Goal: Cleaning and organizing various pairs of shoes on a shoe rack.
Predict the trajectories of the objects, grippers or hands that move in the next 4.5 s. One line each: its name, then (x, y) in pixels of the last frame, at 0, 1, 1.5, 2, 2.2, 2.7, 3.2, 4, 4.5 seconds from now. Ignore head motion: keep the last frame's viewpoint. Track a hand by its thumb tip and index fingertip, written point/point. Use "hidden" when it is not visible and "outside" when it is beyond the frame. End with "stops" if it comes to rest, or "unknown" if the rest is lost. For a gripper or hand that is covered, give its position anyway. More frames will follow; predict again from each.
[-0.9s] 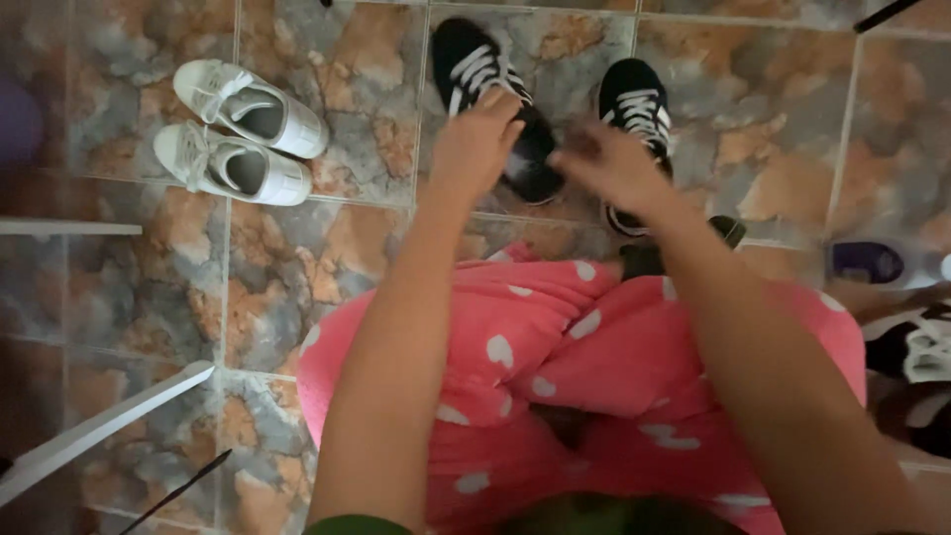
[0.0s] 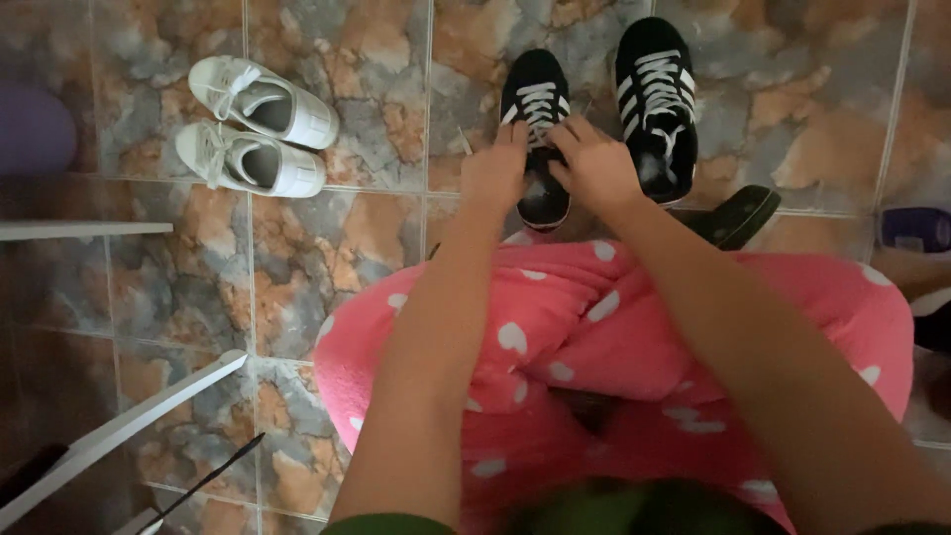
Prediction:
black sneaker with white stripes: (536, 137) (537, 116) (536, 105) (545, 107) (541, 114) (537, 119) (530, 119) (543, 111) (539, 116)
black sneaker with white stripes: (657, 110) (657, 110) (657, 110) (657, 110) (657, 110) (657, 110) (657, 110) (611, 109) (613, 110)
left hand: (525, 177)/(519, 131) (544, 109)/(539, 115) (537, 158)/(530, 132) (536, 121)/(535, 109) (538, 129)/(535, 113) (535, 127)/(537, 112) (532, 131)/(533, 114) (551, 133)/(552, 119) (584, 213)/(534, 155)
right hand: (552, 165)/(551, 136) (548, 148)/(539, 152) (532, 225)/(544, 214) (530, 185)/(534, 177) (524, 179)/(540, 159) (537, 170)/(543, 143) (550, 162)/(537, 148) (638, 144)/(646, 88) (605, 204)/(620, 140)

